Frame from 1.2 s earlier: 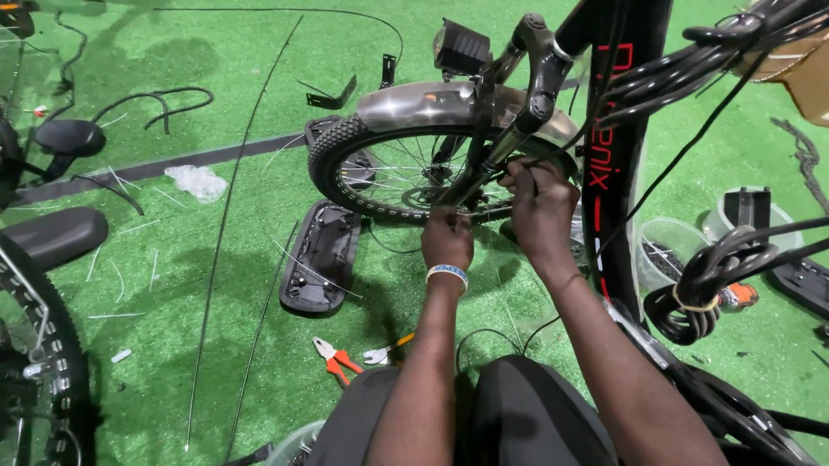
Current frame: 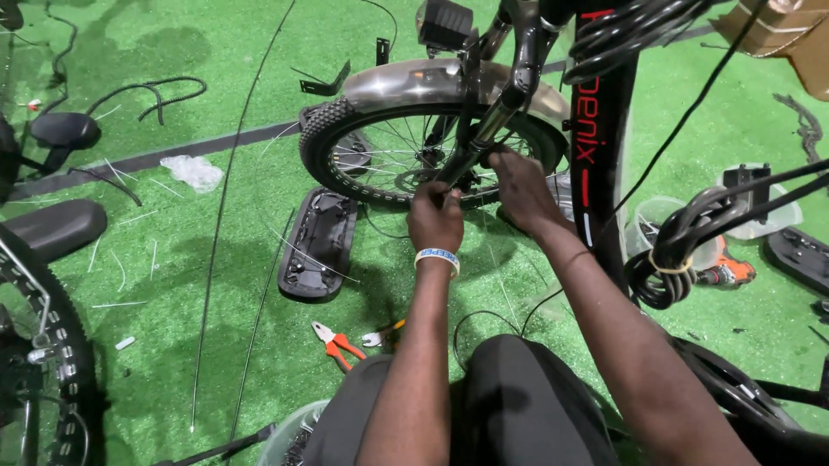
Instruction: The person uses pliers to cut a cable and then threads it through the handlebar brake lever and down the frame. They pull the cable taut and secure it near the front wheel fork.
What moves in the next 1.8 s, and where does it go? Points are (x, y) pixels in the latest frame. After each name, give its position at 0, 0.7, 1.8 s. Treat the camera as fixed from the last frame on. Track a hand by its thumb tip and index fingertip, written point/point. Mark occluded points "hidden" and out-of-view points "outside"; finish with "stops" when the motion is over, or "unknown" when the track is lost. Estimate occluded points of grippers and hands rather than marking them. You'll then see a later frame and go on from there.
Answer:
bicycle front fork and wheel with silver fender: (466, 150) (472, 137) (456, 134)
thin black brake cable: (490, 166) (504, 191) (471, 162)
left hand: (456, 194)/(448, 190) (523, 129)/(498, 107) (467, 135)/(466, 138)
right hand: (493, 153)/(492, 176) (467, 191)/(474, 194) (461, 178)/(463, 177)

